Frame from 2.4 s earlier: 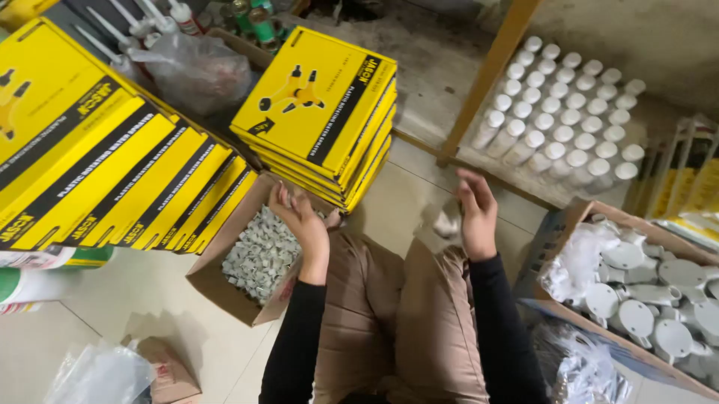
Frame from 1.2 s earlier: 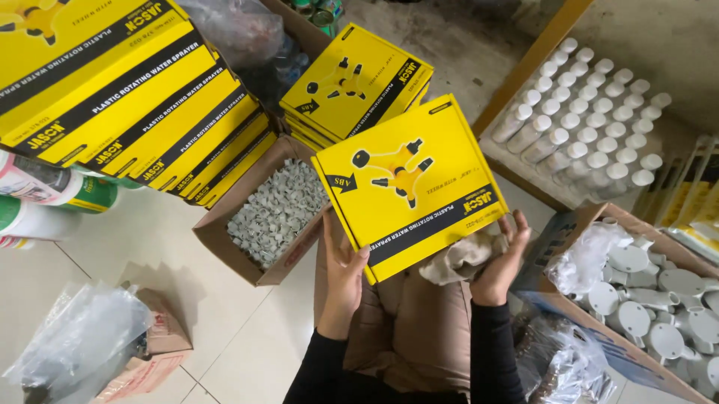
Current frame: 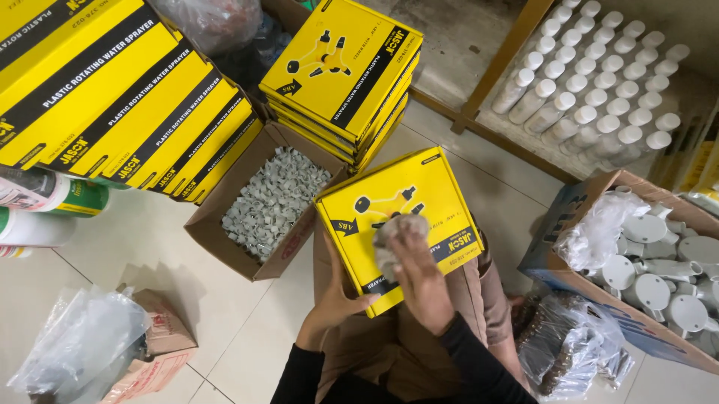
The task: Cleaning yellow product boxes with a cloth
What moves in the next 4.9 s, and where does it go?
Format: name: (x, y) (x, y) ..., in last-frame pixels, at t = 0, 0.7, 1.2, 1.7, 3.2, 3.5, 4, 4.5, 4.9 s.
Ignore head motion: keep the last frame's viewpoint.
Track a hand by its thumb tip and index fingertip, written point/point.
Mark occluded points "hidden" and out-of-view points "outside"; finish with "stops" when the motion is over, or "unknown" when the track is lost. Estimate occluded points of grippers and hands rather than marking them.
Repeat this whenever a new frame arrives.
yellow sprayer box: (399, 228) (396, 232) (407, 234) (399, 228) (403, 225) (404, 221) (414, 222) (398, 230) (401, 237)
beige cleaning cloth: (398, 238) (426, 223) (388, 189) (384, 273) (417, 266) (380, 267) (391, 234) (459, 192) (456, 249)
left hand: (380, 300)/(329, 233) (377, 297)/(325, 242) (389, 301)/(335, 241) (377, 300)/(327, 240) (359, 264)/(335, 236) (342, 270)/(336, 233) (396, 294)/(345, 231) (392, 306)/(335, 246) (377, 264)/(348, 250)
right hand: (396, 262)/(390, 235) (422, 239)/(428, 215) (396, 208)/(387, 181) (388, 293)/(380, 267) (409, 287)/(416, 263) (378, 292)/(374, 259) (398, 260)/(384, 232) (461, 201)/(469, 176) (447, 270)/(454, 245)

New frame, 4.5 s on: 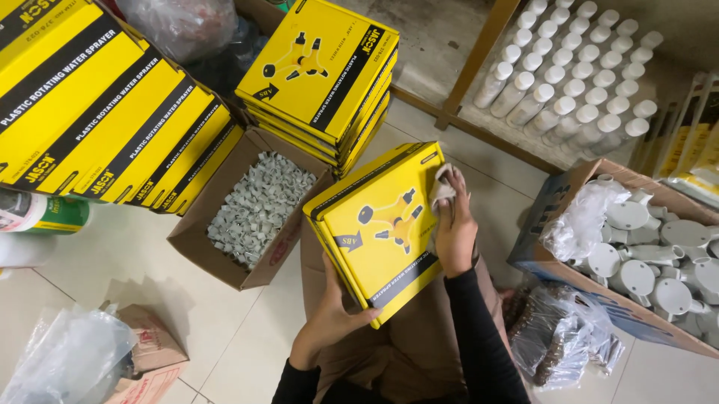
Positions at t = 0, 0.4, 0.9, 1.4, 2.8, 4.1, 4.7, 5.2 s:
yellow sprayer box: (382, 232) (385, 239) (434, 249) (421, 250) (390, 251) (382, 251) (389, 238) (416, 265)
beige cleaning cloth: (443, 191) (443, 248) (462, 207) (467, 218) (464, 268) (462, 235) (498, 243) (484, 261)
left hand: (380, 310)/(321, 251) (364, 268)/(334, 254) (413, 301)/(368, 259) (403, 302)/(361, 269) (369, 299)/(364, 274) (363, 299)/(358, 275) (348, 283)/(342, 248) (397, 285)/(380, 230)
right hand: (445, 200)/(451, 174) (435, 269)/(440, 244) (466, 219)/(458, 189) (463, 231)/(466, 210) (474, 231)/(462, 228) (475, 214)/(464, 212) (474, 268)/(489, 228) (482, 289)/(477, 244)

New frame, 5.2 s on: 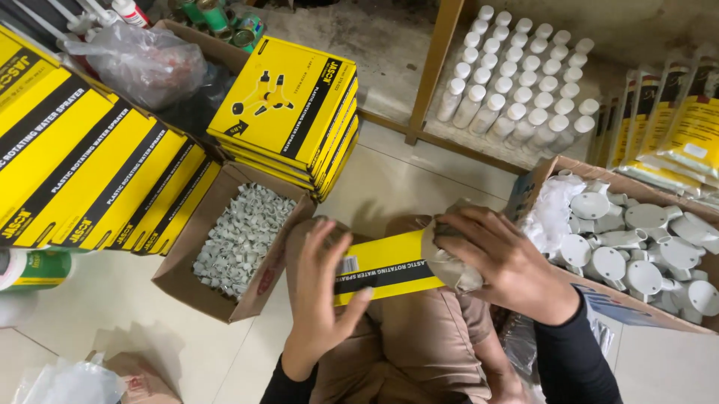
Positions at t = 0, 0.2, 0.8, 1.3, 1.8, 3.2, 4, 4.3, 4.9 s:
yellow sprayer box: (388, 267) (388, 264) (358, 268) (361, 273) (365, 273) (363, 269) (378, 250) (383, 241) (398, 229)
beige cleaning cloth: (452, 256) (440, 243) (428, 240) (378, 246) (441, 260) (437, 247) (466, 263) (439, 249) (479, 191)
left hand: (370, 287)/(348, 237) (402, 304)/(368, 223) (354, 302)/(324, 254) (351, 306)/(328, 259) (348, 312)/(318, 264) (312, 293)/(303, 266) (339, 255)/(328, 237) (333, 254)/(314, 233) (361, 273)/(326, 233)
right hand: (455, 284)/(441, 240) (442, 287)/(425, 236) (434, 254)/(432, 244) (382, 276)/(378, 256) (458, 246)/(441, 238) (446, 267)/(454, 282) (473, 268)/(479, 259) (418, 270)/(418, 258) (459, 220)/(447, 219)

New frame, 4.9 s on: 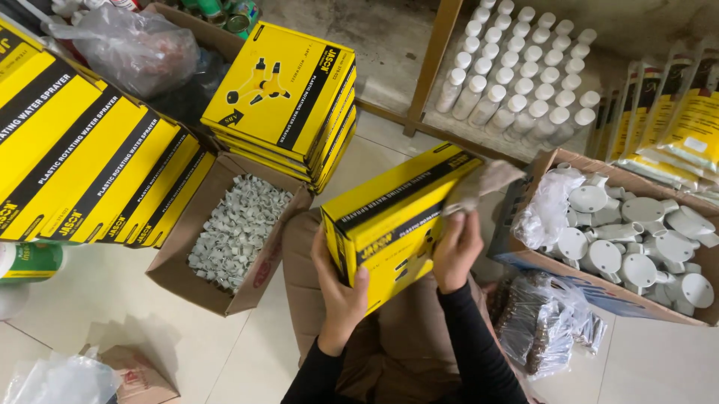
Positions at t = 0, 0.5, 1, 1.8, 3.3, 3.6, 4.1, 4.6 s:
yellow sprayer box: (399, 224) (422, 278) (413, 269) (417, 271) (423, 273) (425, 273) (427, 267) (437, 244)
beige cleaning cloth: (481, 185) (551, 227) (405, 258) (456, 226) (444, 212) (462, 264) (420, 288) (503, 345)
left hand: (362, 270)/(325, 228) (403, 330)/(422, 339) (349, 281)/(325, 259) (377, 279)/(334, 253) (385, 278)/(355, 249) (384, 275)/(357, 243) (366, 277)/(336, 244) (439, 305)/(443, 247)
right hand: (460, 215)/(448, 213) (588, 233)/(575, 213) (397, 297)/(389, 275) (442, 245)/(447, 222) (435, 230)/(433, 211) (452, 302)/(454, 276) (426, 322)/(426, 316) (467, 325)/(493, 280)

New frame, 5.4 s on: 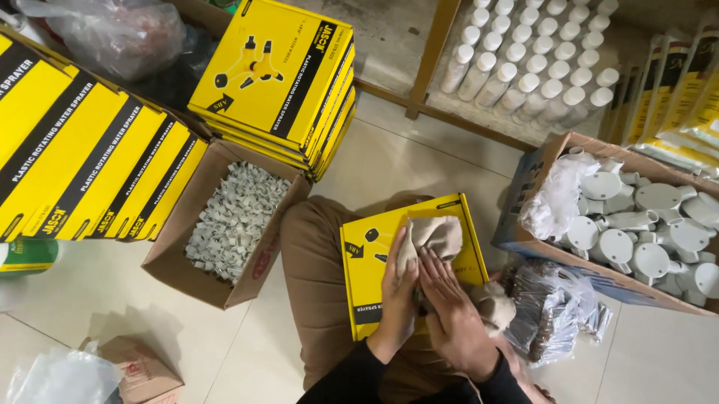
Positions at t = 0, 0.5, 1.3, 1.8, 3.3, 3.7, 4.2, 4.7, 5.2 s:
yellow sprayer box: (411, 265) (407, 269) (400, 264) (398, 270) (460, 163) (467, 166) stops
yellow sprayer box: (271, 71) (271, 71) (271, 71) (271, 71) (271, 71) (271, 71) (276, 85) (327, 117) (375, 242)
beige cleaning cloth: (438, 245) (437, 246) (421, 257) (344, 238) (389, 175) (358, 172) (352, 67) (404, 148) (478, 252)
left hand: (415, 267)/(407, 234) (465, 296)/(463, 252) (439, 288)/(438, 257) (352, 247)/(340, 223) (376, 165)/(383, 178) (346, 182)/(340, 161) (233, 120)/(224, 135) (273, 149)/(243, 142) (330, 271)/(298, 246)
right hand: (429, 315)/(415, 269) (472, 262)/(475, 239) (454, 250)/(448, 241) (454, 259)/(456, 232) (470, 178)/(490, 159) (358, 193)/(363, 171) (350, 40)/(358, 40) (410, 123)/(412, 108) (489, 236)/(499, 229)

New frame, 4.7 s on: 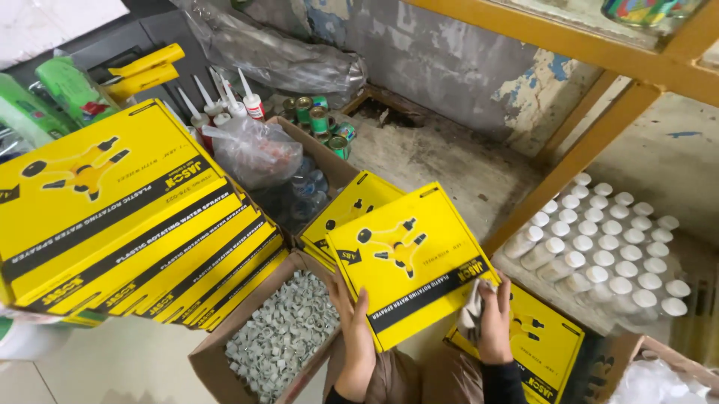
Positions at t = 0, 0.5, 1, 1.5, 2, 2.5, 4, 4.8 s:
yellow sprayer box: (411, 265) (432, 403) outside outside outside outside outside outside
beige cleaning cloth: (474, 309) outside outside (483, 372) (390, 387) outside outside outside
left hand: (365, 287)/(332, 266) outside/(348, 381) outside/(365, 384) outside/(354, 389) outside/(363, 395) outside/(354, 383) outside/(366, 374) outside/(373, 378)
right hand: (485, 287)/(486, 273) outside outside (489, 382)/(493, 377) (385, 376)/(396, 364) outside outside outside

